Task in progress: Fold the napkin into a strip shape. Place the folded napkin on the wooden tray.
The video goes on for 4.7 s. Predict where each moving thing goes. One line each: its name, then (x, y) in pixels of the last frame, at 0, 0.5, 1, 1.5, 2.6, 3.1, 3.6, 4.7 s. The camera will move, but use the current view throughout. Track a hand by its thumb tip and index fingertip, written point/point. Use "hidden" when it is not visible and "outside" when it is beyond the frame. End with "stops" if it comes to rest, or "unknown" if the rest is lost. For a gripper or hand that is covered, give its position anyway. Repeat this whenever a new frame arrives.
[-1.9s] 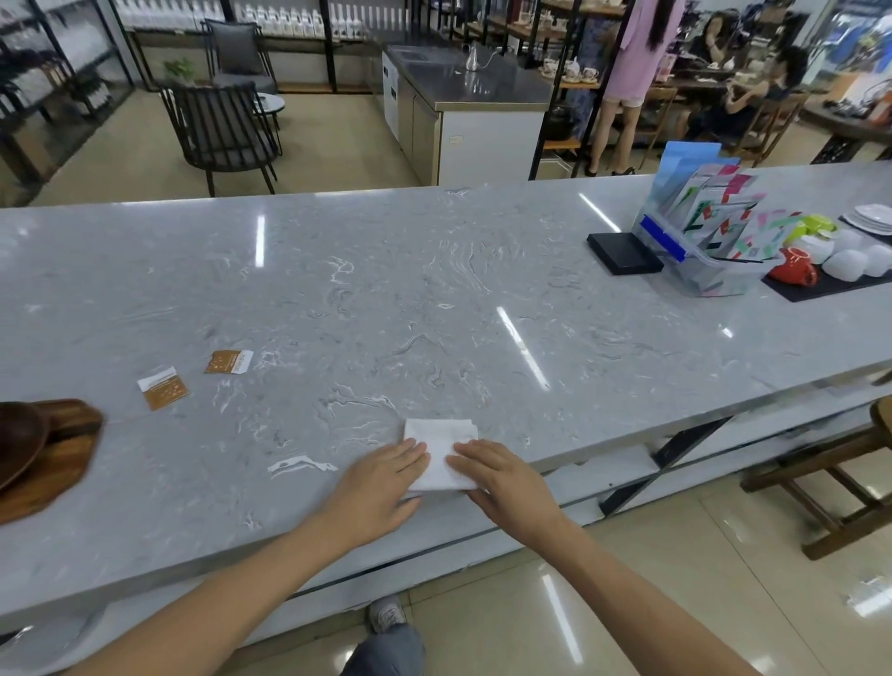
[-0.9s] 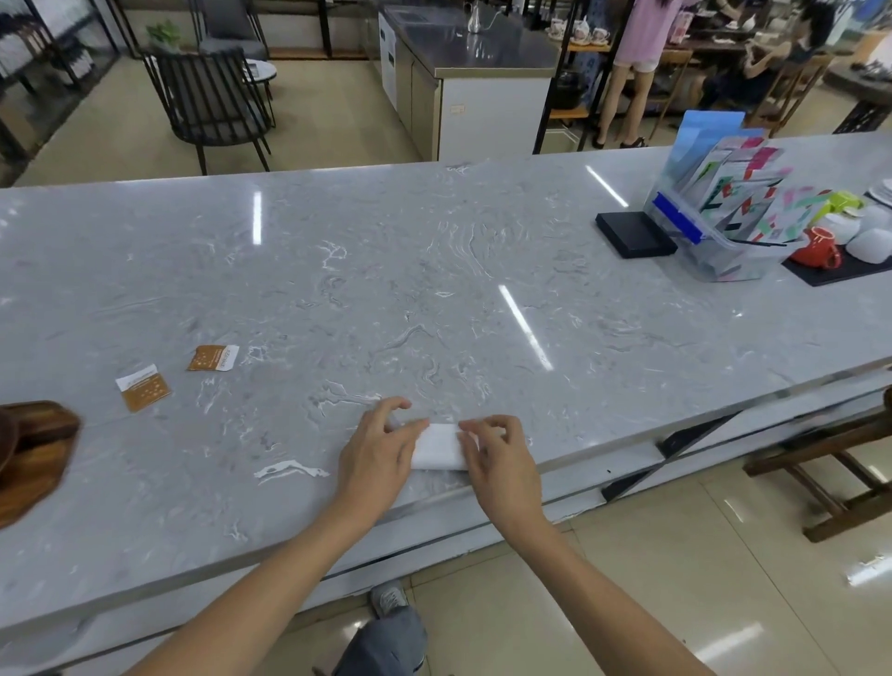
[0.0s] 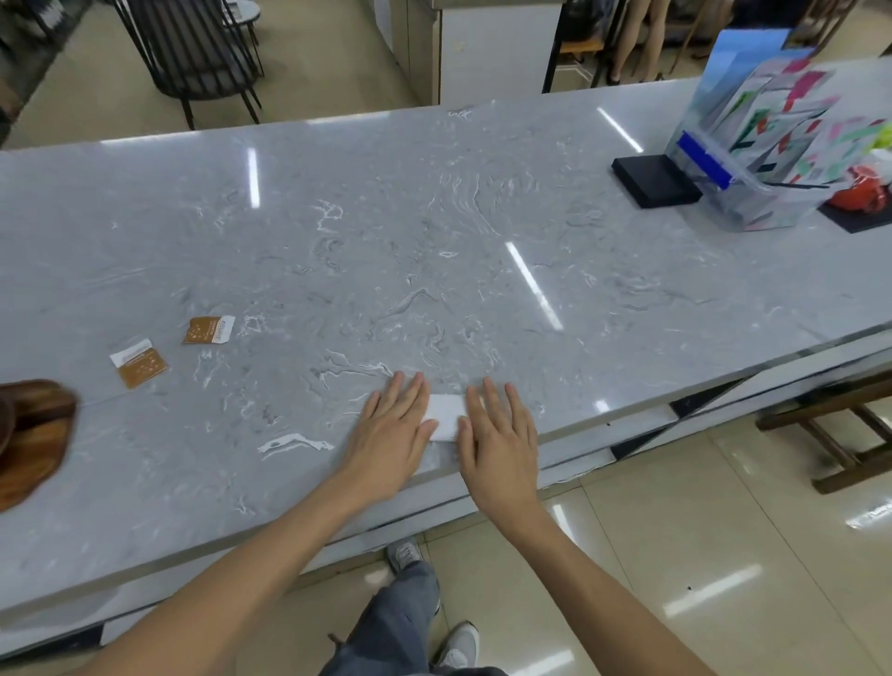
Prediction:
white napkin: (443, 417) (452, 463) (352, 513) outside outside outside outside outside
left hand: (431, 419)/(423, 378) (436, 466)/(440, 417) (323, 511)/(315, 473) outside outside outside outside outside
right hand: (466, 422)/(472, 388) (472, 475)/(479, 444) (373, 536)/(402, 467) outside outside outside outside outside

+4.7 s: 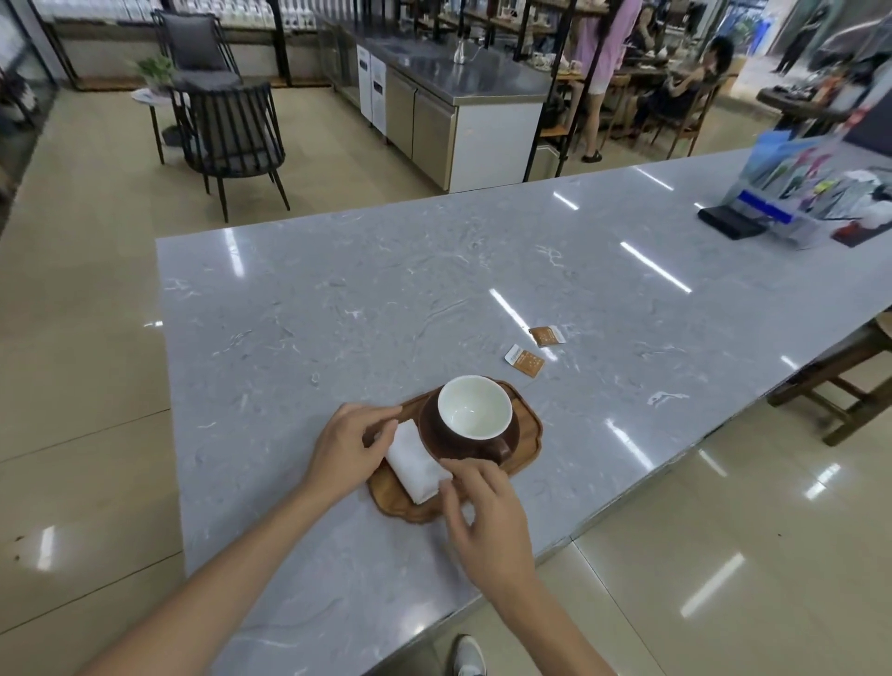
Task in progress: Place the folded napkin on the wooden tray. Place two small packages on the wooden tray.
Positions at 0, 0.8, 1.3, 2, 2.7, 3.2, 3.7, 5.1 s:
small orange and white packet: (524, 360) (524, 360) (525, 362) (572, 362) (560, 372) (551, 366) (559, 365) (521, 409)
small orange and white packet: (546, 336) (546, 336) (546, 336) (546, 336) (544, 334) (568, 331) (583, 351) (522, 405)
left hand: (391, 428)/(399, 412) (473, 330)/(480, 325) (499, 335)/(491, 331) (564, 344)/(568, 351) (556, 365)/(556, 365) (546, 358)/(546, 358) (558, 361)/(552, 352) (542, 436)/(523, 424)
right hand: (446, 487)/(441, 466) (540, 348)/(539, 343) (531, 355)/(529, 354) (575, 350)/(570, 349) (545, 340)/(541, 326) (564, 340)/(566, 332) (582, 352)/(565, 337) (518, 397)/(522, 399)

